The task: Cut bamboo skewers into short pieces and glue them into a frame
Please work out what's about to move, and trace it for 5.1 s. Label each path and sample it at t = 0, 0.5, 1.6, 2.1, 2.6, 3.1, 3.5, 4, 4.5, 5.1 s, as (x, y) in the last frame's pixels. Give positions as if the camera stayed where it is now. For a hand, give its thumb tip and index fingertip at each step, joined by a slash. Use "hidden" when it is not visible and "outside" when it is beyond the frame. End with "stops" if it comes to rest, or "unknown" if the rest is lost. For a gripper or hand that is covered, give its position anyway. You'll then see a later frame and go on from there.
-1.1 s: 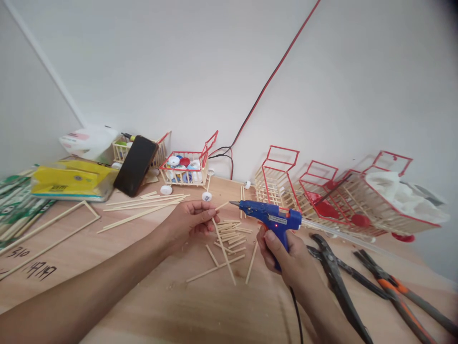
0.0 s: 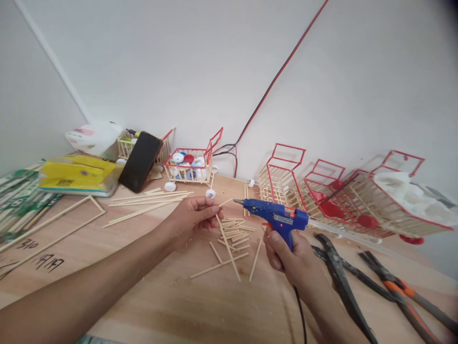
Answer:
blue hot glue gun: (278, 217) (278, 216) (280, 216) (274, 221) (278, 217) (276, 218) (279, 217) (280, 221) (283, 223) (291, 213)
right hand: (267, 229)/(275, 254) (268, 230)/(274, 251) (269, 230)/(276, 251) (260, 235)/(270, 256) (266, 229)/(274, 252) (265, 231)/(272, 251) (268, 232)/(274, 252) (265, 234)/(272, 252) (267, 237)/(270, 244) (276, 226)/(277, 237)

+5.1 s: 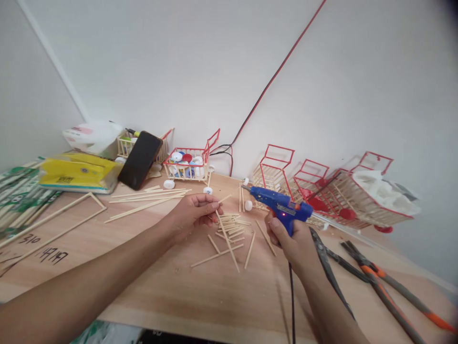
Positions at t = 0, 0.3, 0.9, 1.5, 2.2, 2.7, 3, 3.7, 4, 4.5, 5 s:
blue hot glue gun: (283, 205) (367, 213) (410, 284) (407, 286) (402, 289) stops
L-shaped bamboo skewer frame: (225, 234) (226, 233) (227, 235) (227, 228) (221, 217) (226, 230) (227, 236) stops
straight bamboo skewer piece: (218, 255) (218, 255) (218, 255) (218, 255) (259, 224) (244, 210) (245, 212) (244, 213) stops
left hand: (223, 205)/(221, 208) (224, 205)/(221, 204) (226, 209)/(224, 207) (219, 201)/(221, 199) (212, 189)/(213, 189) (222, 202)/(220, 204) (226, 207)/(224, 210) stops
right hand: (270, 217)/(270, 228) (346, 227)/(348, 225) (400, 292)/(410, 291) (349, 262)/(336, 252) (257, 233)/(255, 233) (245, 213)/(241, 221) (249, 217)/(246, 226) (247, 218)/(246, 229) (247, 218)/(246, 229) (245, 219)/(245, 232) (245, 221)/(247, 234)

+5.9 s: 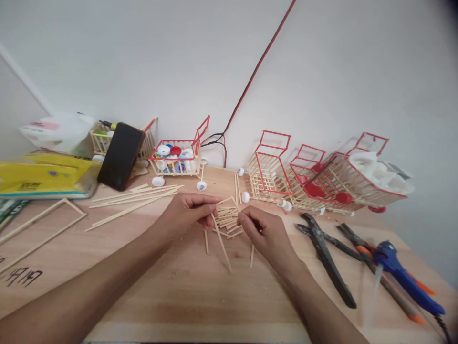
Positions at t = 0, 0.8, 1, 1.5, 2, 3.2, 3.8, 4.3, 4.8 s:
right hand: (241, 216)/(243, 230) (241, 216)/(243, 230) (241, 217)/(243, 230) (240, 218)/(246, 233) (240, 218)/(246, 233) (238, 219)/(236, 227) stops

